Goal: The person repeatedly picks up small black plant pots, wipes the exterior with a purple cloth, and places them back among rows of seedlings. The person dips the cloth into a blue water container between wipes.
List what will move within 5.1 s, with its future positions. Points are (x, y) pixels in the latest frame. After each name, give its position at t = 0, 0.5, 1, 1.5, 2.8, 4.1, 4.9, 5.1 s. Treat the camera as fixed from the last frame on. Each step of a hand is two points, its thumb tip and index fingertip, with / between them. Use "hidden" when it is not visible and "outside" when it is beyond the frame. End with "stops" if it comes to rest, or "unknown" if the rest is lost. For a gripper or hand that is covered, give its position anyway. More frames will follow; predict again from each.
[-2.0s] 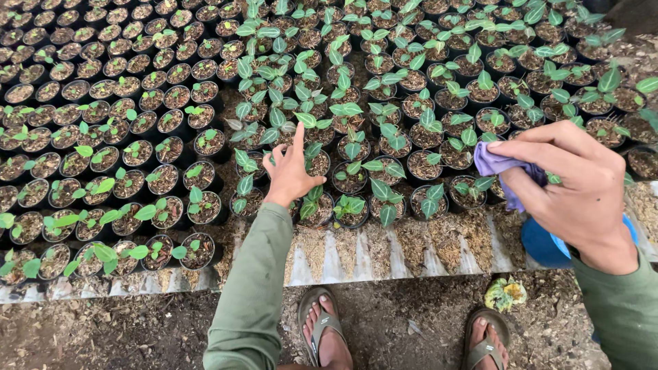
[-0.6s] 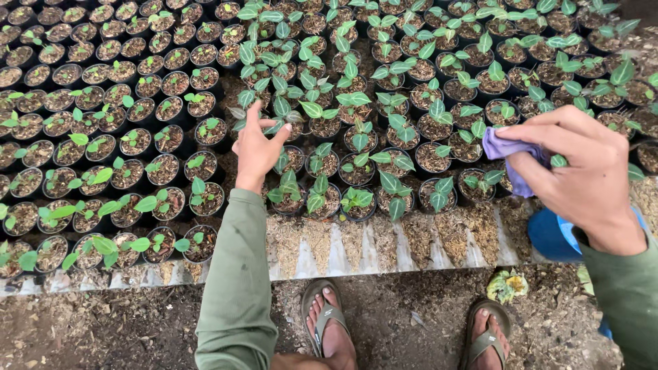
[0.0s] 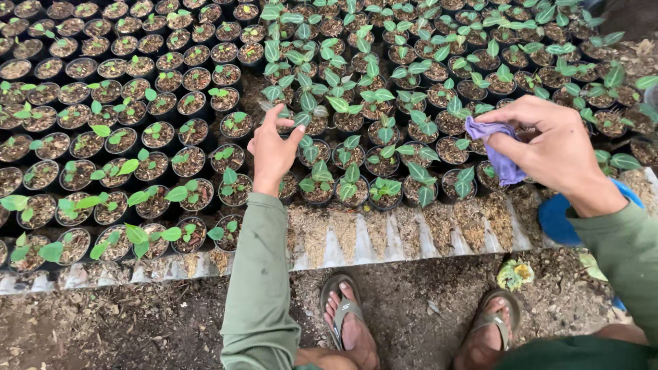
purple cloth: (497, 149) (496, 188) (516, 189) (570, 215) (508, 195) (496, 194) stops
left hand: (302, 131)/(281, 106) (302, 138)/(285, 110) (325, 149)/(317, 118) (313, 140)/(310, 116) (276, 149)/(281, 127) (316, 174)/(302, 124) (313, 178)/(306, 130) (312, 179)/(306, 129)
right hand: (490, 139)/(482, 120) (490, 177)/(484, 159) (518, 182)/(512, 161) (570, 205)/(571, 188) (511, 193)/(507, 174) (497, 192)/(492, 176) stops

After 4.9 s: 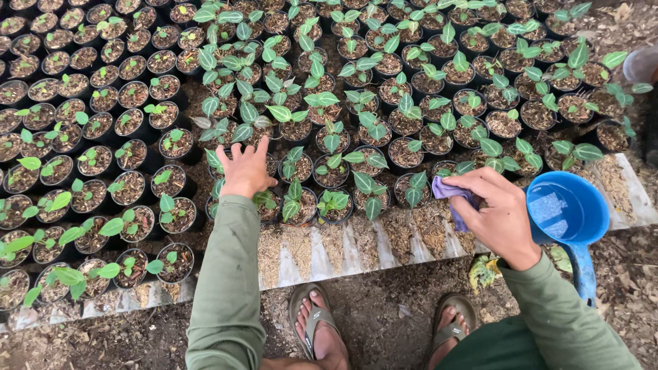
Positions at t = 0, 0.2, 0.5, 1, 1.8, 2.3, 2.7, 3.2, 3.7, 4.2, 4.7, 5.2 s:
purple cloth: (451, 197) (451, 197) (451, 196) (448, 196) (442, 197) (430, 226) (426, 265) (448, 264) (458, 267) (465, 268) (562, 188) (517, 186)
small black pot with striped-leaf seedling: (265, 165) (265, 165) (265, 165) (263, 168) (259, 142) (324, 180) (378, 210) (415, 202) (436, 212) (436, 215) (449, 209) (451, 204)
left hand: (277, 186)/(265, 135) (276, 186)/(264, 135) (276, 186)/(263, 134) (275, 185)/(259, 132) (272, 162)/(242, 98) (322, 210)/(309, 113) (373, 242)/(386, 144) (406, 232)/(399, 123) (432, 244)/(366, 149) (449, 239)/(417, 167) (462, 234)/(434, 170) (460, 234)/(443, 184)
right hand: (453, 194)/(447, 178) (455, 195)/(447, 177) (454, 195)/(447, 177) (451, 194)/(445, 178) (444, 193)/(436, 178) (432, 221)/(416, 198) (417, 262)/(398, 214) (445, 260)/(431, 203) (458, 260)/(451, 209) (462, 261)/(456, 212) (565, 177)/(564, 166) (522, 193)/(519, 183)

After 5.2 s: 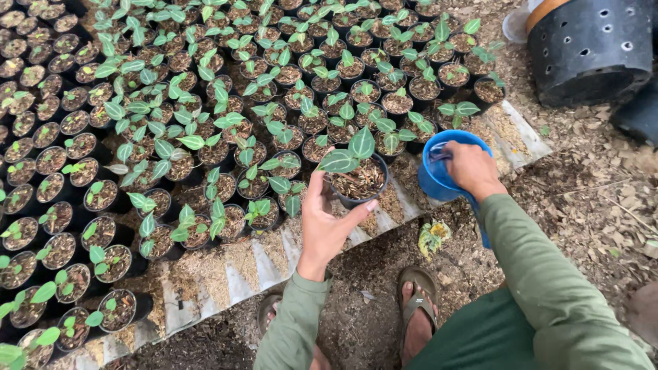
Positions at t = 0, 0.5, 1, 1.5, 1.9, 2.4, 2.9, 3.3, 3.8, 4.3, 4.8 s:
purple cloth: (440, 153) (451, 144) (405, 176) (386, 172) (353, 187) (349, 207) (329, 231) (335, 217) (350, 228) (333, 249) (361, 212)
small black pot with striped-leaf seedling: (359, 181) (339, 176) (355, 171) (319, 183) (310, 199) (316, 198) (292, 200) (303, 204) (291, 206) (310, 204) (312, 212)
left hand: (374, 206)/(348, 166) (349, 198)/(317, 147) (366, 191)/(330, 137) (326, 198)/(295, 150) (318, 215)/(287, 163) (331, 218)/(291, 162) (297, 217)/(270, 167) (304, 224)/(284, 173) (284, 227)/(273, 171) (315, 232)/(289, 173) (309, 244)/(287, 174)
right hand: (446, 159)/(441, 150) (449, 143)/(448, 133) (401, 172)/(392, 162) (386, 159)/(381, 151) (357, 174)/(345, 169) (354, 203)/(347, 200) (340, 228)/(322, 231) (350, 211)/(335, 210) (352, 221)/(341, 215) (346, 242)/(332, 241) (365, 198)/(360, 196)

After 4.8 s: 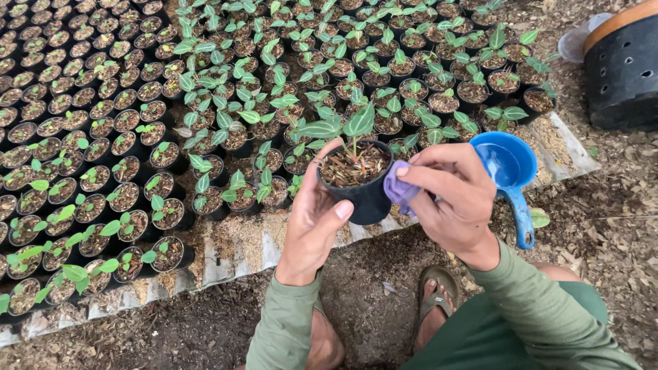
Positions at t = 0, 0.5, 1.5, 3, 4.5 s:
purple cloth: (401, 187) (366, 215) (377, 203) (375, 222) (382, 222)
small black pot with striped-leaf seedling: (357, 180) (335, 167) (368, 172) (336, 168) (343, 170)
left hand: (352, 205)/(337, 145) (330, 186)/(309, 138) (373, 201)/(334, 145) (344, 189)/(309, 136) (346, 197)/(306, 141)
right hand: (405, 177)/(403, 171) (388, 220)/(368, 209) (383, 209)/(379, 198) (394, 218)/(373, 211) (402, 220)/(385, 210)

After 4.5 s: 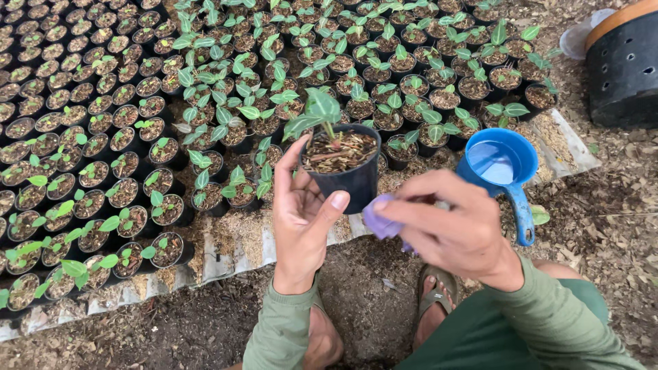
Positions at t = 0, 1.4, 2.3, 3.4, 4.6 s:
purple cloth: (382, 218) (405, 190) (399, 187) (387, 232) (416, 183)
small black pot with striped-leaf seedling: (343, 166) (365, 172) (356, 172) (337, 170) (365, 195)
left hand: (346, 193)/(306, 137) (377, 205)/(336, 151) (366, 200)/(327, 152) (334, 196)/(319, 154) (349, 222)/(351, 179)
right hand: (402, 216)/(385, 206) (402, 184)/(410, 172) (398, 183)/(400, 170) (399, 226)/(382, 214) (413, 166)/(415, 152)

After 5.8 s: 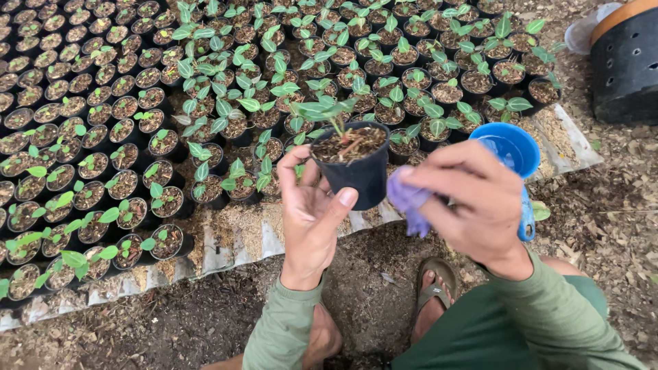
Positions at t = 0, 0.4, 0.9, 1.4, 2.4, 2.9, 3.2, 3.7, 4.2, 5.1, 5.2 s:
purple cloth: (409, 198) (385, 220) (418, 188) (375, 221) (415, 192) (405, 185) (418, 183) (412, 182) (422, 175) (431, 221) (436, 220)
small black pot with striped-leaf seedling: (353, 163) (348, 162) (371, 173) (358, 165) (364, 173) (362, 173) (368, 176) (365, 174) (357, 185) (366, 186) (364, 186)
left hand: (353, 193)/(310, 146) (347, 190)/(305, 145) (361, 203)/(340, 141) (360, 196)/(337, 143) (362, 204)/(337, 144) (364, 201)/(340, 145) (370, 205)/(340, 148) (370, 204)/(335, 147) (353, 220)/(329, 154) (363, 217)/(341, 155) (362, 217)/(340, 155)
right hand: (410, 185)/(411, 170) (403, 223)/(381, 207) (422, 171)/(423, 160) (392, 229)/(378, 213) (410, 176)/(418, 160) (402, 181)/(408, 167) (415, 163)/(425, 152) (409, 170)/(417, 154) (423, 163)/(419, 145) (426, 209)/(416, 163) (428, 206)/(420, 166)

